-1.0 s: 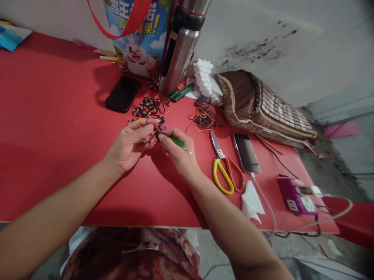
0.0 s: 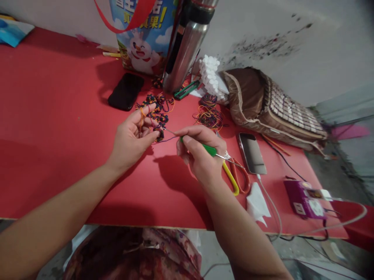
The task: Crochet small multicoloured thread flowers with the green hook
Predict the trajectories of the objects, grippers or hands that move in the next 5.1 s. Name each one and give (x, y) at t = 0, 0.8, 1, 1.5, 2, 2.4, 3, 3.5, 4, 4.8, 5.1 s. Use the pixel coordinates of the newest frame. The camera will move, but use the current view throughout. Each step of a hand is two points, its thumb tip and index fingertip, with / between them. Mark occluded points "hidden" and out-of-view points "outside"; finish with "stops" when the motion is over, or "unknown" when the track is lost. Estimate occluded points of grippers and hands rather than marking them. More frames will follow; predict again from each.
green crochet hook: (205, 148) (188, 147) (182, 147) (187, 149) (192, 145) (188, 144) (192, 146) (189, 147) (189, 145) (188, 149) (183, 150)
small multicoloured crochet flower with working thread: (159, 135) (159, 136) (160, 137) (162, 140) (166, 136) (165, 140) (165, 140) (164, 143) (165, 138) stops
left hand: (161, 132)/(158, 107) (167, 137)/(162, 100) (169, 140)/(156, 91) (177, 151)/(155, 82) (168, 139)/(146, 95) (171, 140)/(160, 99) (158, 128)/(154, 138) (157, 118)/(154, 124) (169, 140)/(163, 114) (168, 135)/(163, 112) (167, 134)/(161, 111)
right hand: (181, 134)/(175, 133) (170, 135)/(166, 126) (164, 138)/(162, 130) (168, 138)/(160, 130) (173, 132)/(165, 124) (166, 135)/(167, 132) (171, 136)/(170, 136) (169, 138)/(166, 138) (169, 135)/(166, 133) (171, 136)/(168, 129) (169, 138)/(165, 131)

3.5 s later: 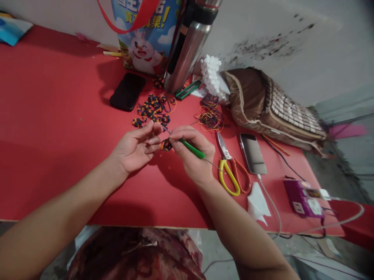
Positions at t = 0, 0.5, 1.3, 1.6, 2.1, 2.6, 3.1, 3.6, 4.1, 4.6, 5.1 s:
green crochet hook: (192, 149) (192, 146) (191, 150) (187, 151) (194, 149) (184, 155) (182, 159) (188, 150) (190, 148) (197, 149) (202, 147)
small multicoloured crochet flower with working thread: (167, 145) (168, 140) (169, 138) (167, 137) (165, 139) (163, 139) (161, 142) (160, 139) (157, 138) (151, 136) (147, 136)
left hand: (160, 119)/(157, 126) (173, 142)/(166, 116) (171, 137)/(166, 114) (170, 136)/(165, 112) (170, 136)/(165, 114) (167, 135)/(161, 113) (167, 134)/(162, 117) (166, 133)/(160, 112) (164, 130)/(159, 109) (157, 126)/(156, 112) (157, 129)/(160, 119)
right hand: (172, 140)/(169, 140) (171, 136)/(169, 135) (174, 137)/(171, 131) (172, 140)/(168, 133) (176, 137)/(170, 133) (167, 142)/(161, 134) (166, 147)/(161, 138) (171, 143)/(169, 132) (174, 141)/(169, 134) (177, 142)/(172, 136) (181, 142)/(178, 136)

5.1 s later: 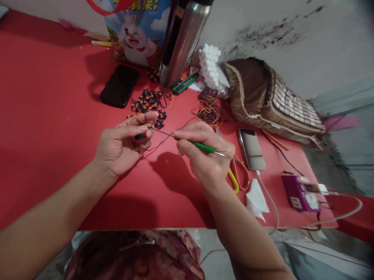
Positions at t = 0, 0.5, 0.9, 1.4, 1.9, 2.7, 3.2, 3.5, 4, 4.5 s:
green crochet hook: (200, 146) (195, 141) (193, 145) (187, 149) (187, 149) (182, 150) (184, 150) (183, 152) stops
small multicoloured crochet flower with working thread: (140, 135) (156, 140) (158, 136) (159, 134) (150, 132) (144, 138) (140, 135) (137, 135) (133, 134) (132, 135)
left hand: (151, 128)/(154, 116) (164, 135)/(161, 112) (164, 132)/(159, 111) (162, 132)/(157, 113) (159, 121)/(153, 114) (153, 129)/(146, 115) (149, 127)/(143, 115) (146, 126)/(142, 116) (144, 128)/(141, 120) (140, 130)/(137, 122)
right hand: (177, 141)/(174, 134) (178, 134)/(175, 127) (177, 134)/(174, 127) (173, 138)/(167, 129) (170, 141)/(166, 133) (164, 145)/(160, 137) (165, 143)/(159, 136) (165, 144)/(157, 139) (164, 147)/(156, 142) (162, 147)/(155, 144)

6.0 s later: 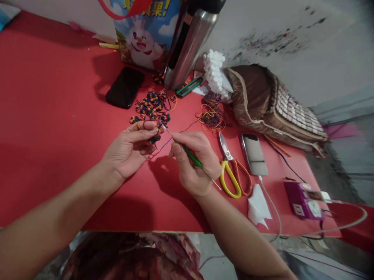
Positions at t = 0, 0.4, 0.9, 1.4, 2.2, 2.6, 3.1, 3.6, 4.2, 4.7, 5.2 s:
green crochet hook: (191, 156) (190, 156) (191, 155) (192, 159) (194, 162) (197, 158) (201, 157) (198, 142) (194, 145) (193, 142) (185, 144)
small multicoloured crochet flower with working thread: (155, 138) (157, 142) (157, 140) (149, 139) (139, 135) (140, 138) (142, 138) (160, 140) (162, 141) (164, 143) (163, 140)
left hand: (160, 130)/(151, 125) (163, 134)/(161, 110) (166, 130)/(157, 102) (157, 130)/(154, 102) (145, 130)/(156, 114) (150, 132)/(159, 117) (151, 134)/(158, 112) (174, 141)/(155, 94) (176, 146)/(159, 106) (169, 138)/(158, 114) (171, 144)/(165, 108)
right hand: (175, 146)/(169, 138) (174, 146)/(169, 138) (175, 146)/(169, 137) (174, 148)/(165, 140) (173, 152)/(165, 145) (175, 149)/(168, 142) (176, 150)/(172, 143) (181, 136)/(178, 135) (170, 137)/(165, 131) (172, 135)/(168, 131) (162, 139)/(161, 135)

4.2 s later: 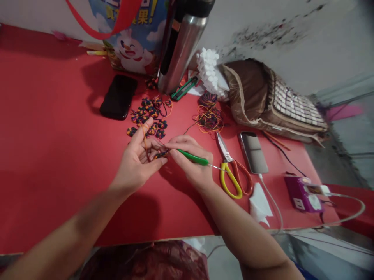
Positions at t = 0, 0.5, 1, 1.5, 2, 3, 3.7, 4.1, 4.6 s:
green crochet hook: (193, 158) (192, 152) (185, 154) (187, 154) (190, 156) (200, 153) (204, 159) (203, 168) (190, 176)
left hand: (175, 159)/(155, 116) (168, 149)/(155, 122) (170, 156)/(161, 118) (164, 151)/(156, 114) (166, 148)/(155, 118) (168, 155)/(161, 122) (170, 153)/(163, 125) (170, 150)/(161, 126) (166, 147)/(159, 130)
right hand: (169, 150)/(164, 145) (171, 146)/(167, 142) (161, 151)/(159, 146) (164, 150)/(162, 147) (168, 148)/(164, 142) (189, 141)/(183, 144) (182, 147)/(176, 152) (178, 153)/(175, 159) (169, 159)/(165, 163)

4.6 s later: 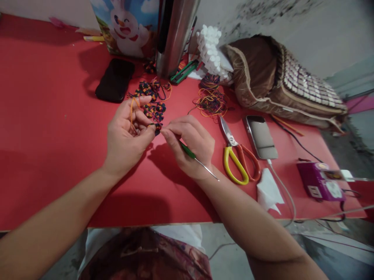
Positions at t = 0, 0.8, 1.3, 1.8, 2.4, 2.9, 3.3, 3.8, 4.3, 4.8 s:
green crochet hook: (186, 150) (188, 136) (196, 133) (202, 136) (191, 146) (187, 146) (191, 137) (195, 135) (180, 154) (166, 145)
left hand: (161, 124)/(152, 103) (162, 129)/(157, 106) (160, 128)/(156, 107) (155, 125)/(150, 103) (161, 125)/(151, 108) (159, 127)/(149, 105) (162, 125)/(150, 101) (164, 126)/(150, 103) (158, 122)/(143, 98) (158, 122)/(140, 87)
right hand: (163, 132)/(159, 138) (164, 127)/(164, 128) (170, 125)/(164, 122) (170, 129)/(167, 131) (166, 136)/(158, 136) (164, 135)/(155, 133) (163, 127)/(160, 127) (167, 123)/(163, 125) (161, 139)/(148, 128) (150, 138)/(148, 125)

